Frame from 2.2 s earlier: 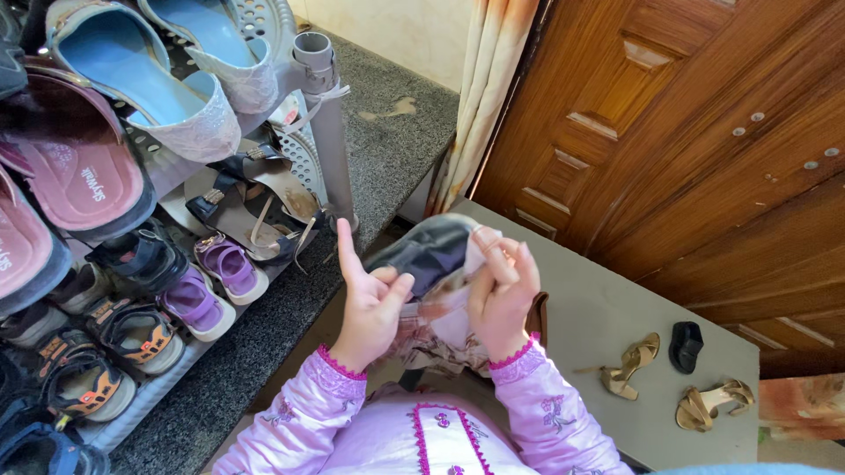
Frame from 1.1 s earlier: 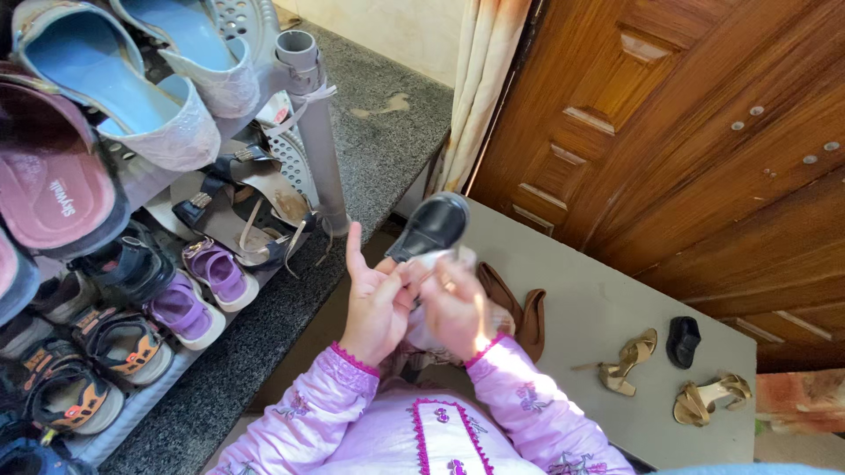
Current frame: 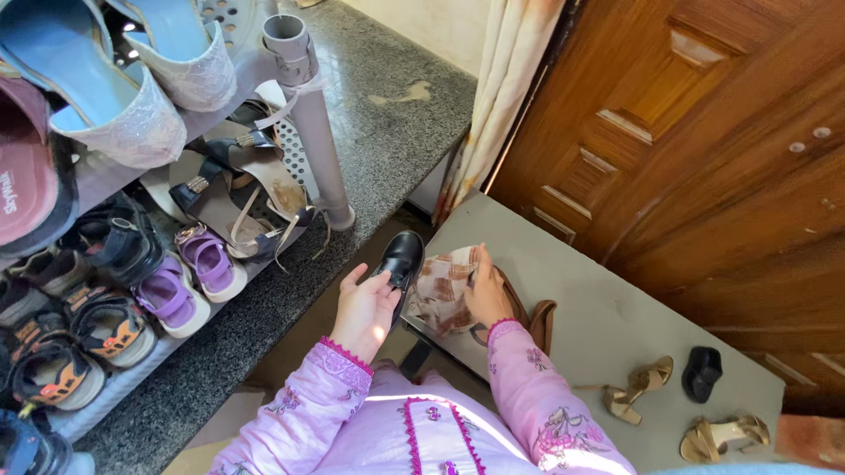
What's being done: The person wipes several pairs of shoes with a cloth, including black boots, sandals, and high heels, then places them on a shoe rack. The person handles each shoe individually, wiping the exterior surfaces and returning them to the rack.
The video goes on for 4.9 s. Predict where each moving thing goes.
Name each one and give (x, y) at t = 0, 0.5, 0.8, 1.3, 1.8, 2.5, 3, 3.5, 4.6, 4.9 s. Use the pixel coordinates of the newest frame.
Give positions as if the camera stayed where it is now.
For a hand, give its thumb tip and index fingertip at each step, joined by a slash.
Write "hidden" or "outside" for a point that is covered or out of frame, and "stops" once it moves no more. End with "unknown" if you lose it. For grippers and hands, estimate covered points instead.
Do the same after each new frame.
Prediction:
small black leather shoe: (397, 268) (400, 273) (393, 273) (248, 298) (63, 363) (55, 296) hidden hidden (24, 248) (24, 248)
left hand: (383, 275)/(364, 263) (385, 280)/(364, 270) (378, 282)/(355, 267) (255, 305)/(240, 288) (29, 368)/(100, 322) (35, 302)/(86, 266) (111, 268)/(113, 242) (152, 291)/(101, 253) (184, 360)/(139, 305) (246, 392)/(217, 329)
right hand: (468, 291)/(486, 247) (468, 283)/(486, 242) (434, 276)/(454, 237) (281, 386)/(315, 285) (178, 414)/(228, 330) (186, 310)/(219, 260) (170, 223)/(199, 187) (159, 215)/(163, 192) (206, 278)/(228, 236) (297, 311)/(330, 279)

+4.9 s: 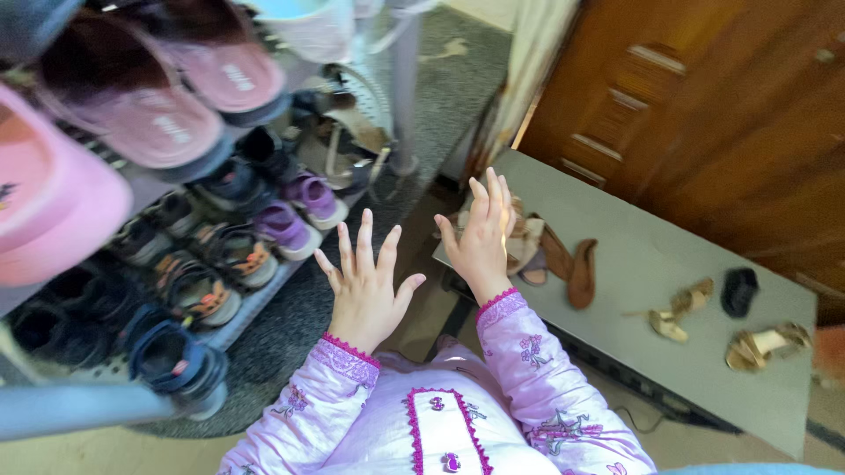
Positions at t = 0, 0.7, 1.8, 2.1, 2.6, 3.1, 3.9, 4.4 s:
small black leather shoe: (738, 292) (738, 292) (738, 292) (738, 292) (738, 292) (738, 292) (745, 292) (807, 277)
left hand: (420, 278)/(394, 227) (700, 326)/(687, 271) outside outside outside outside (767, 275)/(778, 250) outside
right hand: (440, 218)/(475, 181) (717, 295)/(773, 264) outside outside outside (829, 294)/outside (750, 299)/(759, 279) (822, 289)/(842, 265)

